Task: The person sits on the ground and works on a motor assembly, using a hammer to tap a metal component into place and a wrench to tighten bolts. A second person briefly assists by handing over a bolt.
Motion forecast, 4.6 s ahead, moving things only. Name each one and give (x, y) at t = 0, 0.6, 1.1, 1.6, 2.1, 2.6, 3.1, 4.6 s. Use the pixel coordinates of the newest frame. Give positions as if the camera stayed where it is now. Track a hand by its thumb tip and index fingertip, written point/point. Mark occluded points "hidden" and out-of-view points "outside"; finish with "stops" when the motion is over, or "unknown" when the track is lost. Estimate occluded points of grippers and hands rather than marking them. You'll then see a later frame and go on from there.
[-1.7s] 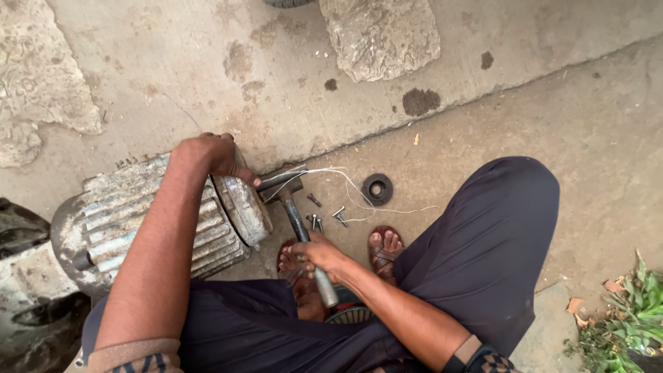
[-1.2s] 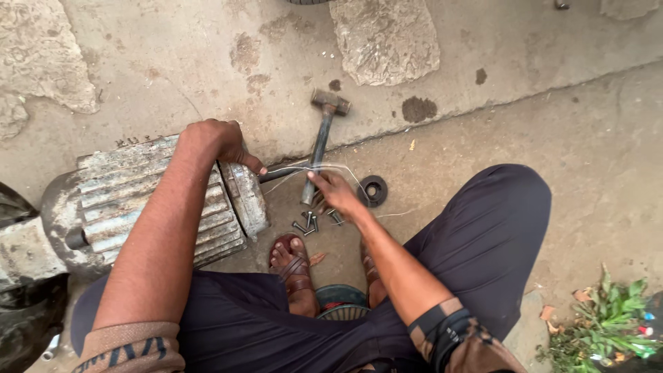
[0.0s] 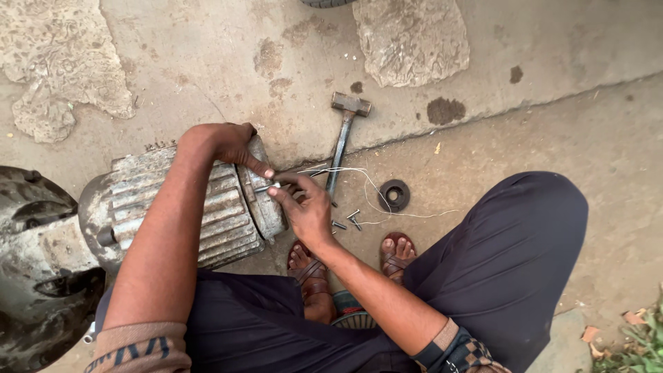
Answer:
left hand: (270, 185)/(251, 137) (259, 187)/(243, 139) (253, 185)/(242, 140) (252, 185)/(241, 141) (251, 185)/(242, 139) (262, 152)/(248, 135) (266, 142)/(246, 118) outside/(86, 364)
right hand: (270, 192)/(278, 181) (263, 200)/(268, 195) (267, 203)/(266, 191) (261, 205)/(259, 195) (258, 208)/(260, 187) (266, 202)/(264, 187) (269, 199)/(267, 184) (284, 166)/(277, 154)

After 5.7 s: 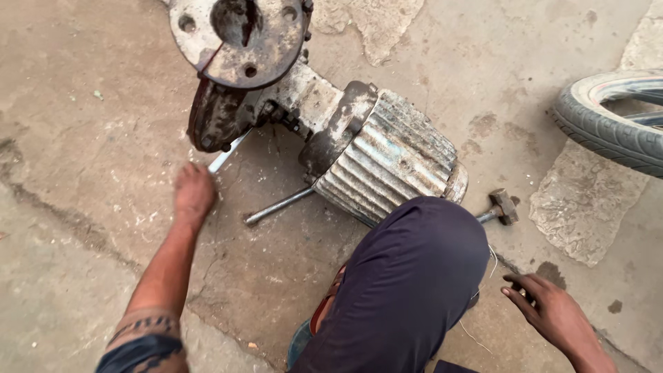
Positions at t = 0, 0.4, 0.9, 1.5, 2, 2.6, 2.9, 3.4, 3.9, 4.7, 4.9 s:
silver ring wrench: (228, 152) (260, 234) (614, 327) (528, 279) (509, 277) (430, 256) (427, 260) (466, 257) (470, 173) (542, 163) (510, 214)
left hand: (207, 174)/(198, 164) (259, 276)/(249, 281) (451, 334)/(449, 302) (452, 290)/(468, 233) (517, 245)/(488, 221) (450, 196)/(455, 202) (443, 209)/(441, 210) (445, 192)/(457, 204) (433, 219)/(451, 177) (443, 182)/(444, 180) (436, 185)/(437, 180)
right hand: (503, 291)/(508, 284) (531, 272)/(531, 261) (555, 328)/(573, 260) (508, 252)/(493, 246) (463, 274)/(486, 254) (418, 235)/(420, 238) (413, 234)/(432, 222) (430, 258)/(443, 249) (471, 150)/(471, 158) (540, 141)/(531, 149) (479, 193)/(482, 184)

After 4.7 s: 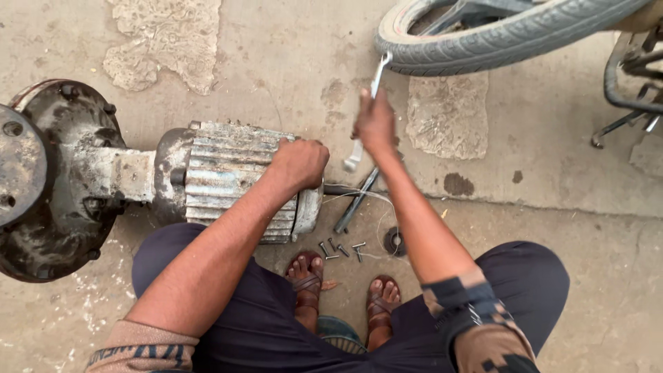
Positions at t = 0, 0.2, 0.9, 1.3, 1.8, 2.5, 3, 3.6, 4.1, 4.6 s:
silver ring wrench: (369, 111) (365, 168) (323, 196) (321, 202) (319, 193) (322, 199) (322, 198) (361, 170) (341, 153) (321, 143)
left hand: (311, 168)/(313, 164) (307, 173)/(307, 168) (290, 186)/(295, 172) (290, 164)/(298, 152) (295, 151)/(300, 141) (298, 148)/(302, 139) (298, 149)/(303, 141) (303, 191)/(310, 180) (299, 186)/(303, 166) (304, 190)/(305, 176)
right hand: (363, 90)/(364, 99) (344, 160)/(345, 150) (307, 199)/(309, 190) (312, 198)/(310, 185) (313, 186)/(311, 185) (308, 199)/(307, 184) (311, 194)/(309, 180) (390, 159)/(360, 174) (350, 136)/(333, 159) (315, 105)/(315, 129)

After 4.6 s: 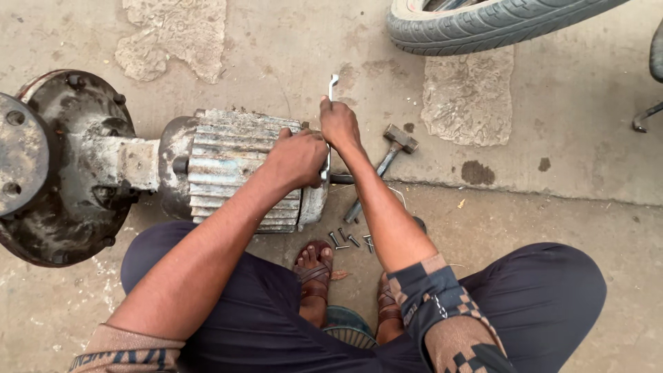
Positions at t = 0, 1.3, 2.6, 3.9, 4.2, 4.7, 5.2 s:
silver ring wrench: (329, 130) (394, 155) (411, 162) (330, 127) (330, 131) (362, 187) (358, 260)
left hand: (311, 179)/(312, 164) (326, 175)/(318, 163) (316, 177)/(313, 168) (311, 174)/(310, 163) (309, 167)/(309, 163) (325, 171)/(317, 157) (322, 170)/(320, 163)
right hand: (323, 90)/(324, 115) (405, 118)/(387, 136) (413, 118)/(393, 137) (321, 93)/(334, 101) (321, 103)/(334, 105) (357, 162)/(364, 169) (347, 249)/(353, 244)

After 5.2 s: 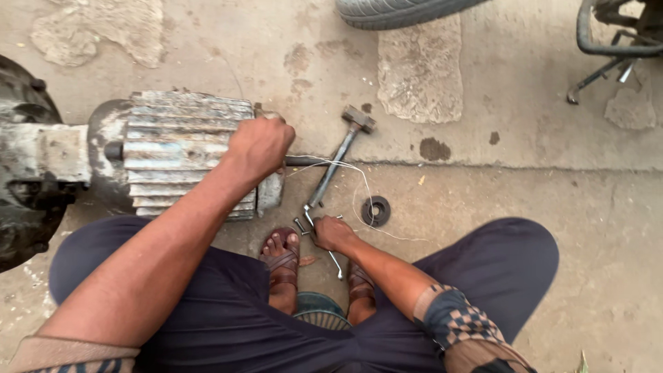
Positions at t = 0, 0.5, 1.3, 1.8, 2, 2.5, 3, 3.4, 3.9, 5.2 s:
small sledgehammer with metal handle: (339, 156) (344, 151) (342, 294) (391, 224) (372, 232) (285, 211) (297, 194) (313, 190) (365, 159) (357, 165)
left hand: (278, 152)/(275, 145) (275, 158)/(273, 150) (282, 153)/(280, 142) (290, 150)/(280, 136) (291, 138)/(281, 118) (274, 138)/(281, 123) (270, 142)/(281, 124) (268, 145)/(278, 126) (262, 140)/(270, 125) (256, 145)/(264, 127)
right hand: (313, 235)/(320, 230) (312, 173)/(327, 177) (349, 298)/(348, 308) (372, 180)/(369, 198) (343, 208)/(350, 208) (307, 202)/(304, 216) (317, 203)/(315, 216) (306, 210)/(305, 219) (320, 201)/(316, 214) (291, 214)/(293, 225)

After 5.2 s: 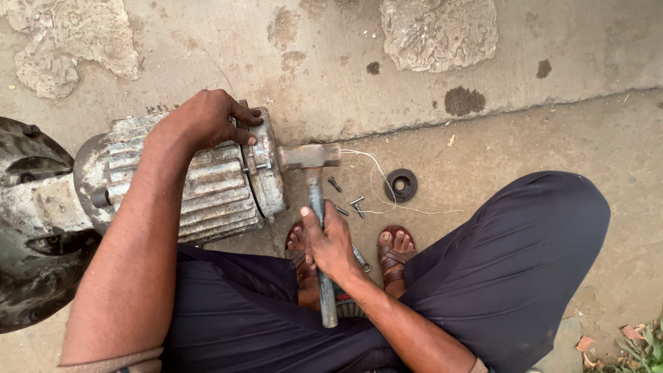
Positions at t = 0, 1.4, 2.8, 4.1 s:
small sledgehammer with metal handle: (319, 220) (315, 212) (344, 203) (320, 213)
right hand: (303, 213)/(308, 221) (299, 208)/(308, 213) (324, 196)/(330, 201) (302, 209)/(312, 212)

